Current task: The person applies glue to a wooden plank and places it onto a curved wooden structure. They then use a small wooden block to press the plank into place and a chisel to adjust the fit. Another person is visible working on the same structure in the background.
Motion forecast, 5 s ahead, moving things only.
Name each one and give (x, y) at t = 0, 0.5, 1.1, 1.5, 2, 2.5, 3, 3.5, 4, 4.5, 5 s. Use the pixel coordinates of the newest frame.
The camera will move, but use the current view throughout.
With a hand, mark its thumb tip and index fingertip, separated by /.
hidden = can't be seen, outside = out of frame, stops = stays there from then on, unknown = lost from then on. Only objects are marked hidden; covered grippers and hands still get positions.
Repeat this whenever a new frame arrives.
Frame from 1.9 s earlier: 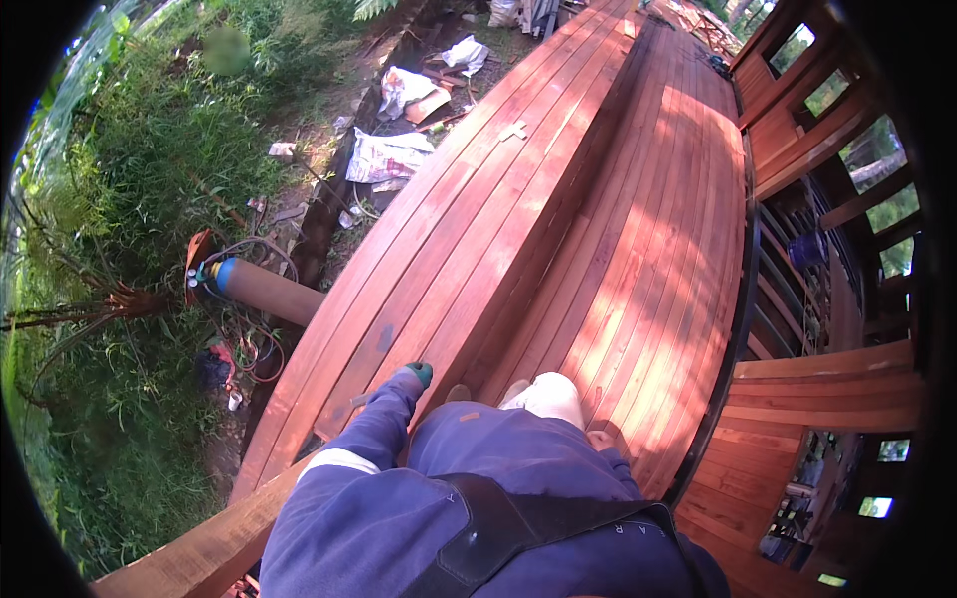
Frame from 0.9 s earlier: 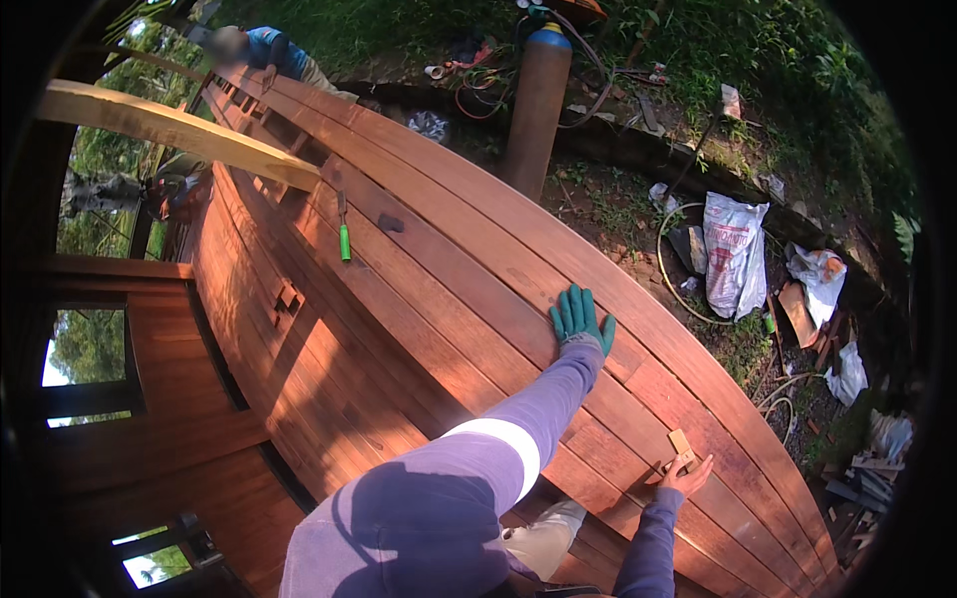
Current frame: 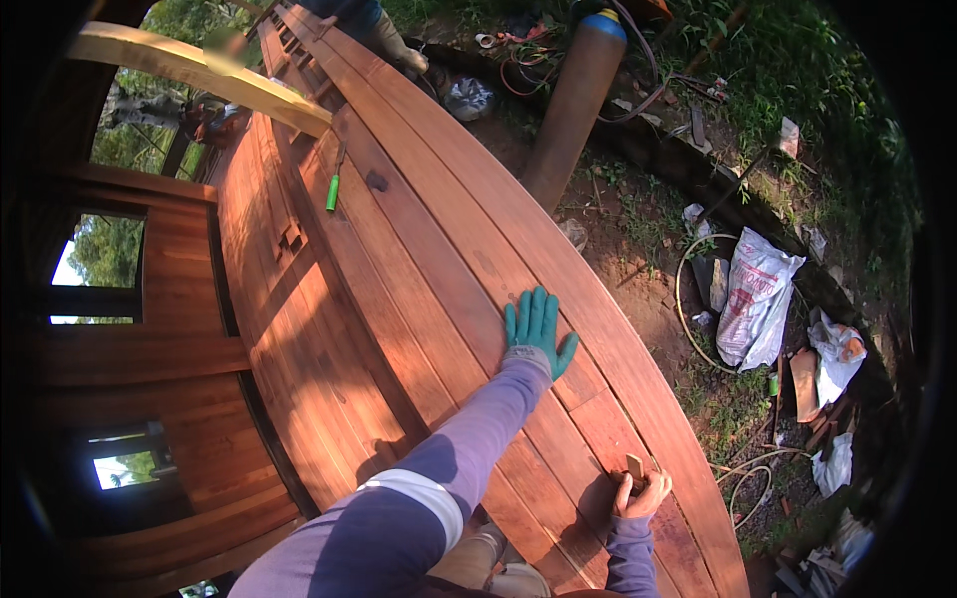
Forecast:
cross-shaped wooden marking gauge: (634, 472) (633, 433) (631, 430) (632, 427) (634, 417) (596, 448) (584, 458) (572, 467) stops
right hand: (630, 476)/(647, 470) (631, 434)/(653, 419) (629, 431)/(654, 417) (627, 436)/(653, 418) (636, 430)/(647, 425) (601, 464)/(618, 466) (584, 473)/(604, 465) (591, 407)/(618, 381) (587, 406)/(623, 380) (581, 406)/(620, 374) (574, 410)/(620, 372)

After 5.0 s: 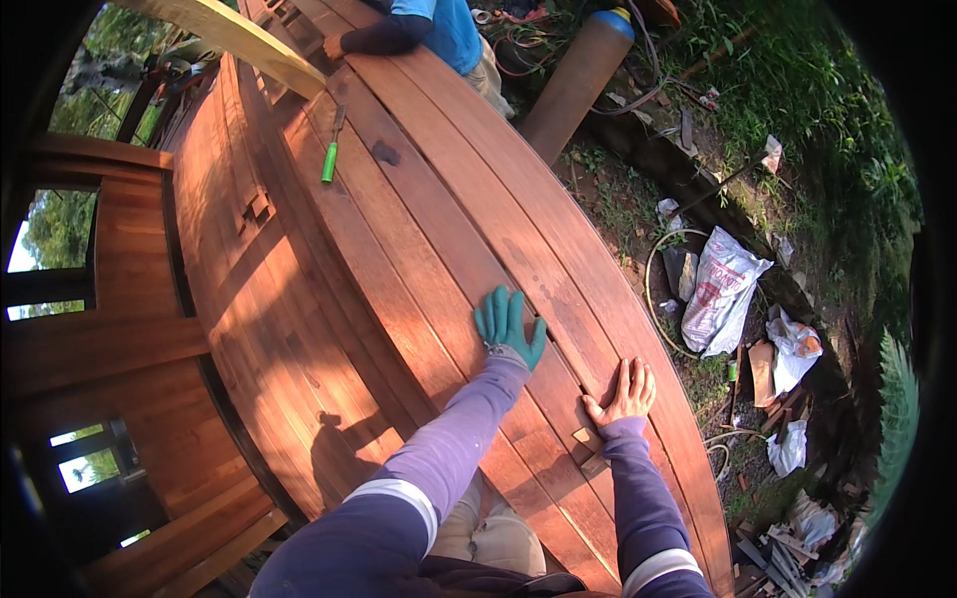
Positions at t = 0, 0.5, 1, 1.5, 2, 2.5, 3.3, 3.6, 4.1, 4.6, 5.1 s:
long reddish wooden plank: (453, 172) (463, 182) (462, 182) (428, 198) (427, 161) (436, 159) stops
white and green glue bottle with red nozzle: hidden hidden hidden hidden hidden (269, 46) (269, 46) (269, 46) (269, 46) (289, 46) (218, 93)
left hand: (540, 322)/(521, 294) (527, 333)/(509, 303) (526, 332)/(510, 302) (481, 365)/(471, 344) (419, 489)/(417, 485) (338, 467)/(349, 472) (242, 410)/(247, 412) (214, 365)/(218, 368) (181, 272)/(187, 275) (170, 211)/(176, 217) (178, 187)/(185, 193)
right hand: (584, 395)/(627, 360) (615, 386)/(620, 363) (609, 394)/(614, 376) (548, 426)/(551, 404) (566, 436)/(585, 402) (537, 417)/(553, 399) (354, 265)/(377, 253) (202, 207)/(216, 196) (274, 106)/(301, 81) (313, 62)/(336, 38) (247, 95)/(261, 82)

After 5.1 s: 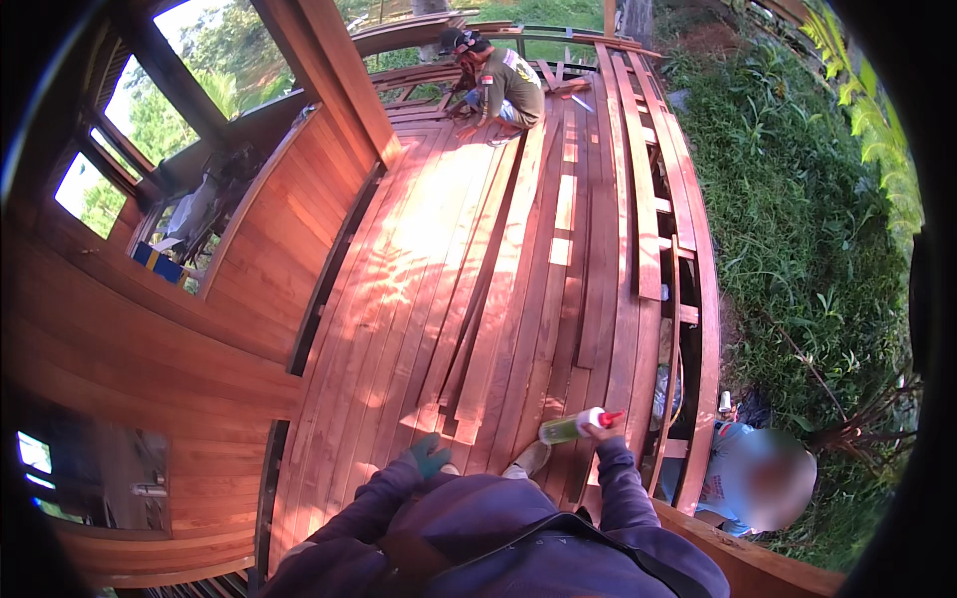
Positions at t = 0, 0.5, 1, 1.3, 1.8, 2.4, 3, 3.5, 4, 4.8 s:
white and green glue bottle with red nozzle: (576, 426) (417, 452) (439, 545) outside outside outside outside outside outside hidden
left hand: (449, 460)/(440, 441) (437, 436)/(462, 440) (462, 510)/(479, 515) outside outside (516, 597)/(507, 597) outside outside outside unknown
right hand: (581, 423)/(599, 411) (454, 457)/(479, 424) (449, 556)/(478, 546) outside outside outside outside outside outside unknown

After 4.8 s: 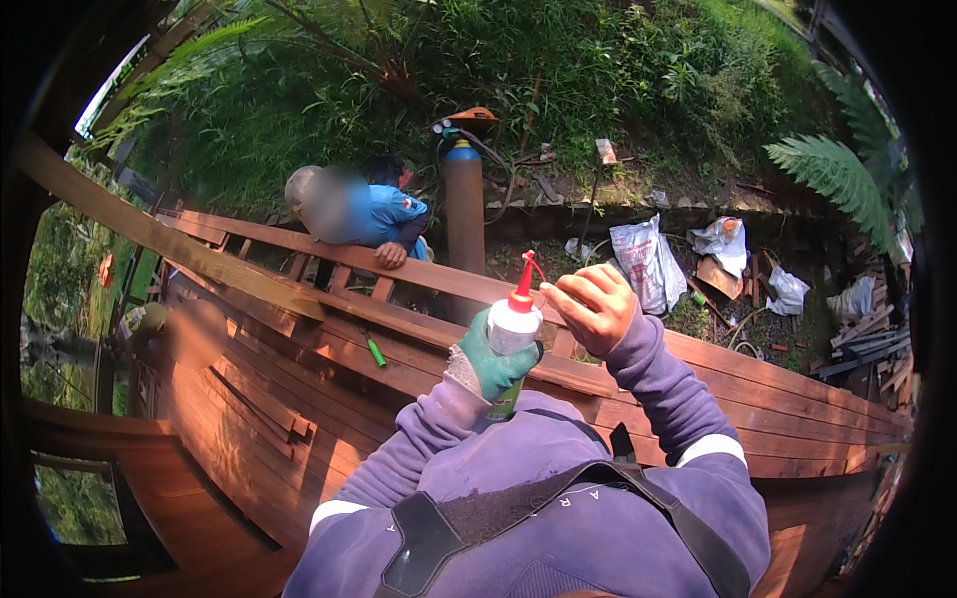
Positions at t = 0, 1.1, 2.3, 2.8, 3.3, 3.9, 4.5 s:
white and green glue bottle with red nozzle: (510, 341) (526, 360) (544, 374) (536, 359) (522, 376) (549, 386) (574, 369)
small thin nail: (540, 275) (568, 323) (578, 345) hidden hidden hidden hidden
left hand: (541, 350)/(521, 313) (555, 350)/(555, 345) (563, 359)/(557, 358) (549, 351)/(553, 351) (532, 369)/(534, 360) (504, 379)/(505, 379) (570, 365)/(557, 371)
right hand: (564, 313)/(545, 285) (573, 331)/(569, 322) (574, 353)/(577, 350) (559, 361)/(555, 361) (528, 383)/(544, 370) (540, 381)/(544, 379) (577, 361)/(573, 363)

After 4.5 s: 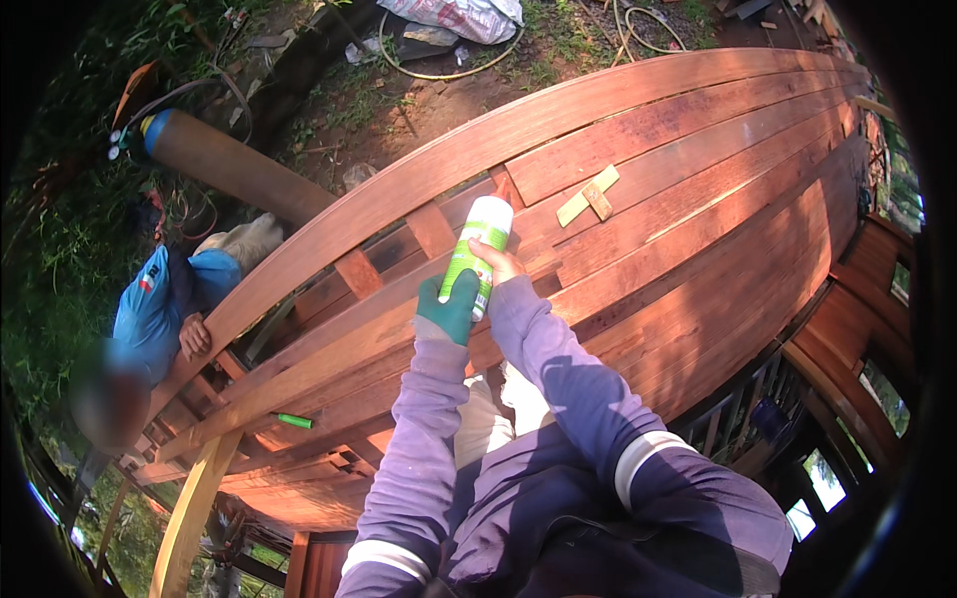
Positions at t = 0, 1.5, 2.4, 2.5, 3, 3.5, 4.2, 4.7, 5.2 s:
white and green glue bottle with red nozzle: (477, 257) (501, 269) (503, 273) (502, 273) (494, 250) (509, 276) (453, 282) (470, 301) (395, 314)
left hand: (466, 272)/(457, 279) (490, 287)/(481, 296) (492, 287)/(483, 302) (489, 286)/(483, 301) (483, 266)/(475, 279) (504, 292)/(489, 310) (451, 299)/(455, 311) (467, 324)/(476, 332) (395, 333)/(413, 332)
right hand: (470, 242)/(466, 239) (491, 258)/(489, 257) (495, 260)/(492, 265) (493, 257)/(490, 263) (484, 238)/(481, 238) (495, 264)/(493, 267) (438, 278)/(439, 277) (451, 303)/(455, 299) (377, 320)/(386, 313)

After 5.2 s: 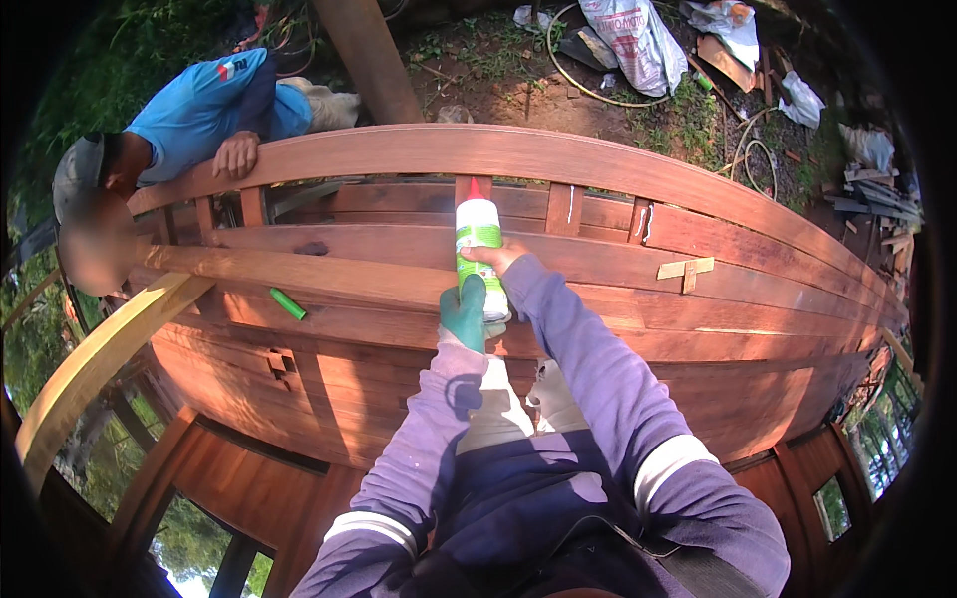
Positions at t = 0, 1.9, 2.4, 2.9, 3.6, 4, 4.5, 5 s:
white and green glue bottle with red nozzle: (481, 259) (300, 235) (271, 226) (244, 223) (249, 224) (234, 243) (227, 368) (174, 387)
right hand: (463, 254)/(466, 252) (277, 235)/(299, 231) (254, 237)/(279, 217) (223, 227)/(248, 213) (235, 238)/(259, 207) (248, 260)/(234, 229) (242, 393)/(232, 365) (176, 400)/(170, 374)

